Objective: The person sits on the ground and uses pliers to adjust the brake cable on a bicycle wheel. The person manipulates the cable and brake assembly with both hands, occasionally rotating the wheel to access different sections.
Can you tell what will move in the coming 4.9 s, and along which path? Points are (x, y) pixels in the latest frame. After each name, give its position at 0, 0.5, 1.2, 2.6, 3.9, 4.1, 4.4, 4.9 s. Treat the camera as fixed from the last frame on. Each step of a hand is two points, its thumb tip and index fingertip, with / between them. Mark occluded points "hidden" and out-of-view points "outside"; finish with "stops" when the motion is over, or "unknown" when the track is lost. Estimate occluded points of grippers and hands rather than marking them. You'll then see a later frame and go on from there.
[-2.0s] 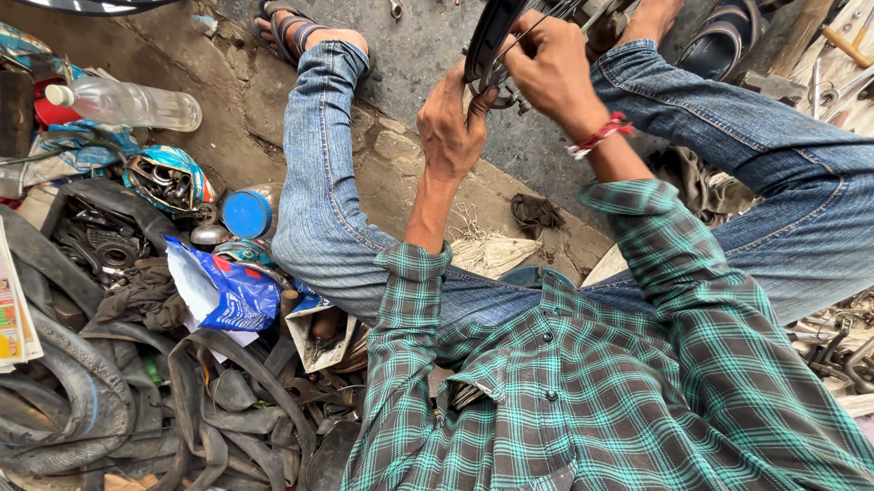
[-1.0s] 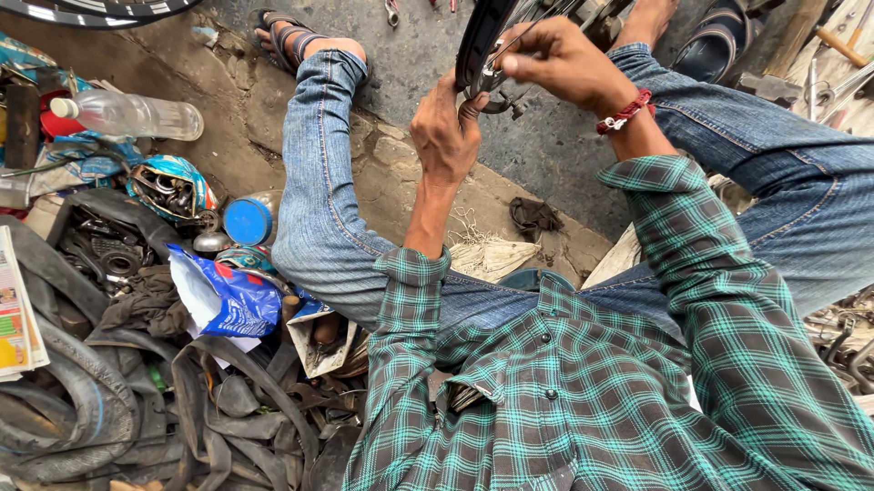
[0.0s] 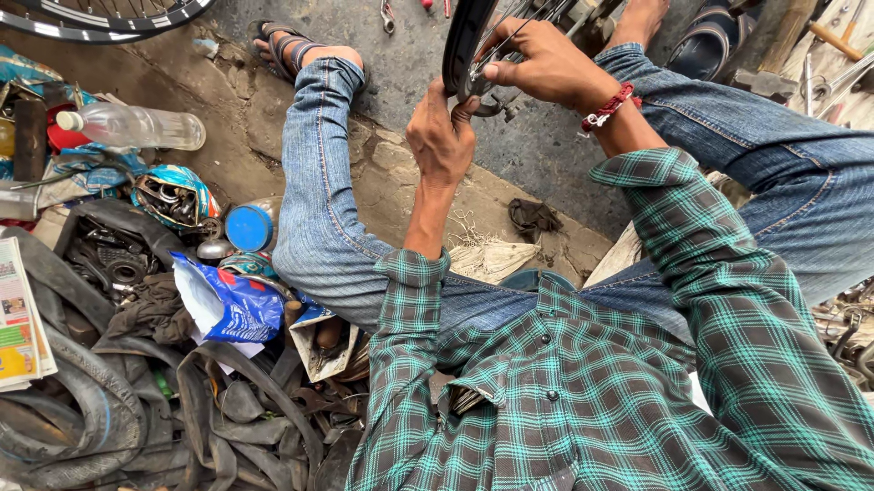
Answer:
small round metal spoke wrench: (486, 63) (485, 57) (497, 77) (495, 60) (497, 59) (494, 61) (490, 60) (517, 58)
left hand: (475, 93)/(453, 76) (475, 93)/(454, 80) (475, 91)/(454, 65) (479, 90)/(456, 66) (477, 89)/(451, 63) (475, 91)/(451, 69) (476, 92)/(451, 67) (480, 97)/(445, 60)
right hand: (486, 73)/(486, 53) (482, 68)/(481, 46) (512, 73)/(513, 61) (495, 69)/(487, 49) (495, 68)/(512, 62) (489, 74)/(512, 73) (494, 70)/(486, 51) (524, 50)/(525, 35)

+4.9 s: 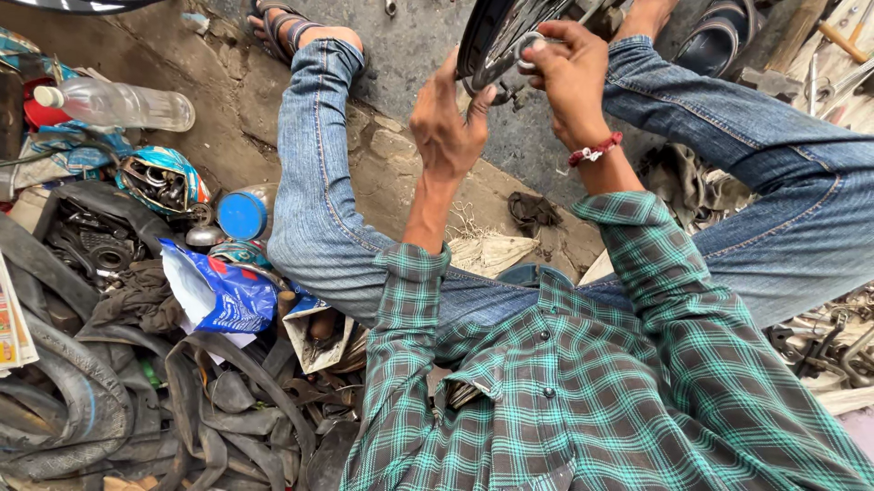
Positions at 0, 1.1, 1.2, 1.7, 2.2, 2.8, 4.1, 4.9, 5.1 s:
small round metal spoke wrench: (529, 50) (503, 53) (504, 55) (505, 46) (505, 47) (524, 45) (507, 57) (510, 55) (502, 50)
right hand: (536, 42)/(538, 27) (500, 53)/(508, 20) (499, 52)/(507, 19) (497, 49)/(519, 19) (499, 52)/(494, 14) (517, 38)/(524, 12) (500, 68)/(498, 11) (515, 54)/(493, 44) (506, 61)/(506, 47)

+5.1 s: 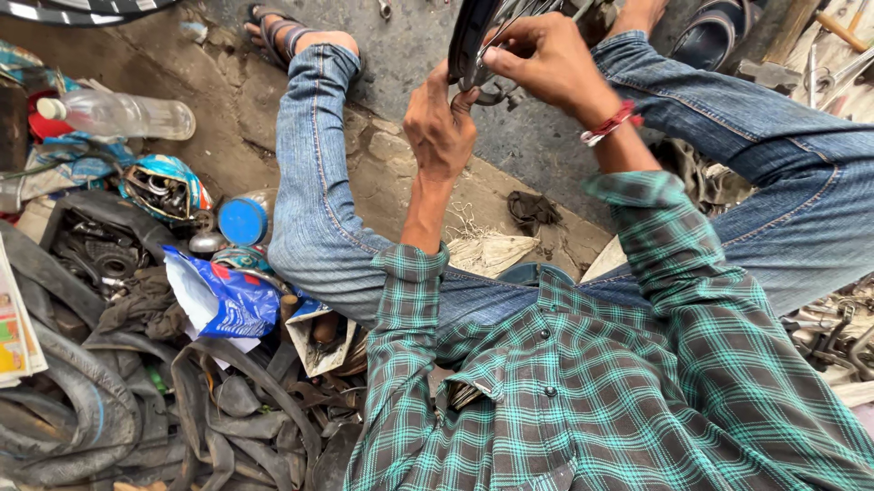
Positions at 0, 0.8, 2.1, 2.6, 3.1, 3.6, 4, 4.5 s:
small round metal spoke wrench: (492, 50) (516, 53) (490, 69) (491, 61) (487, 65) (487, 57) stops
right hand: (496, 61)/(495, 47) (523, 50)/(526, 30) (495, 77)/(486, 43) (501, 55)/(493, 38) (496, 70)/(490, 42) (486, 56)/(485, 45) (498, 62)/(495, 39) (490, 52)/(497, 43)

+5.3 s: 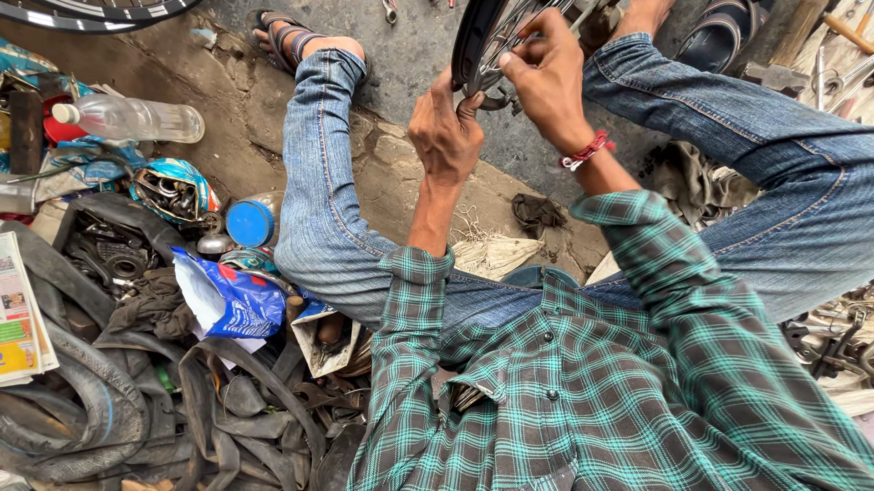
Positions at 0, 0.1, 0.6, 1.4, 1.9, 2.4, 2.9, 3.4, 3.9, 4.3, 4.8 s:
right hand: (508, 59)/(522, 37) (518, 49)/(533, 37) (514, 57)/(518, 36) (494, 66)/(505, 34) (489, 48)/(500, 46) (492, 56)/(512, 33) (502, 63)/(504, 35) (498, 62)/(519, 67) (501, 70)/(493, 51) (487, 54)/(499, 50) (493, 63)/(504, 46)

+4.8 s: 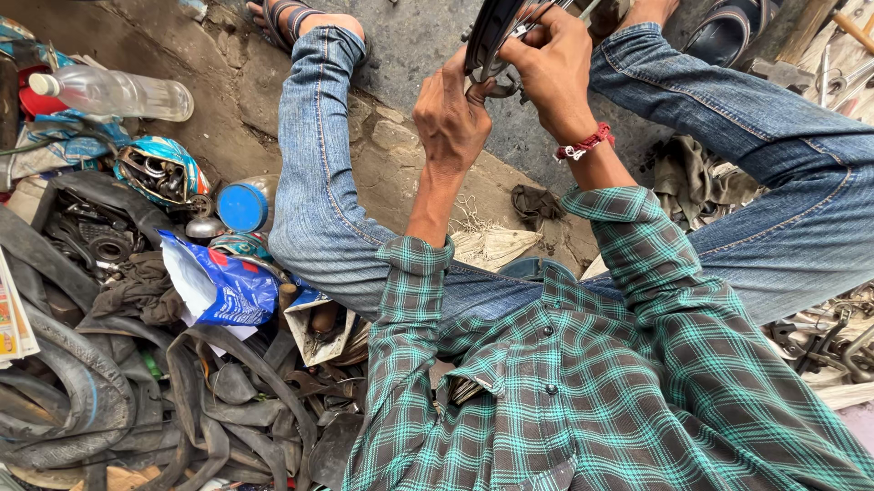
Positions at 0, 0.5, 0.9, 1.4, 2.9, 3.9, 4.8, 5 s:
small round metal spoke wrench: (516, 34) (509, 39) (553, 32) (506, 30) (502, 40) (516, 38) (504, 53) (508, 48)
right hand: (500, 46)/(511, 28) (511, 54)/(516, 15) (548, 37)/(578, 10) (504, 25)/(515, 16) (503, 40)/(511, 11) (517, 32)/(501, 31) (511, 48)/(501, 21) (525, 18)/(523, 9)

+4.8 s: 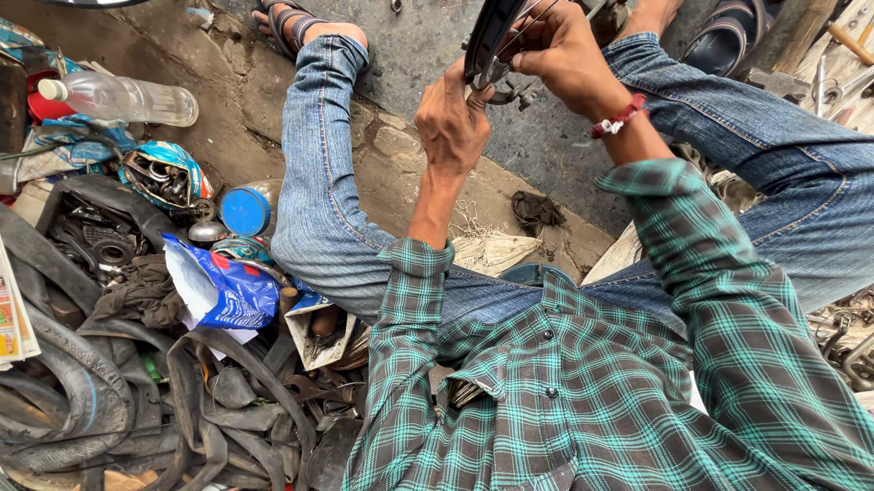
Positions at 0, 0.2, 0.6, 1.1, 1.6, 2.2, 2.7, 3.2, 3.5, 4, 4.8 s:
small round metal spoke wrench: (505, 63) (509, 57) (517, 46) (510, 51) (514, 47) (505, 51) (512, 53) (505, 52) (507, 50) (512, 47) (504, 49)
right hand: (512, 58)/(503, 32) (526, 29)/(523, 20) (520, 37)/(519, 15) (518, 44)/(513, 19) (525, 47)/(508, 43) (508, 42)/(520, 12) (525, 50)/(503, 43) (510, 44)/(510, 17) (526, 42)/(526, 40) (518, 33)/(515, 14) (496, 19)/(501, 17)

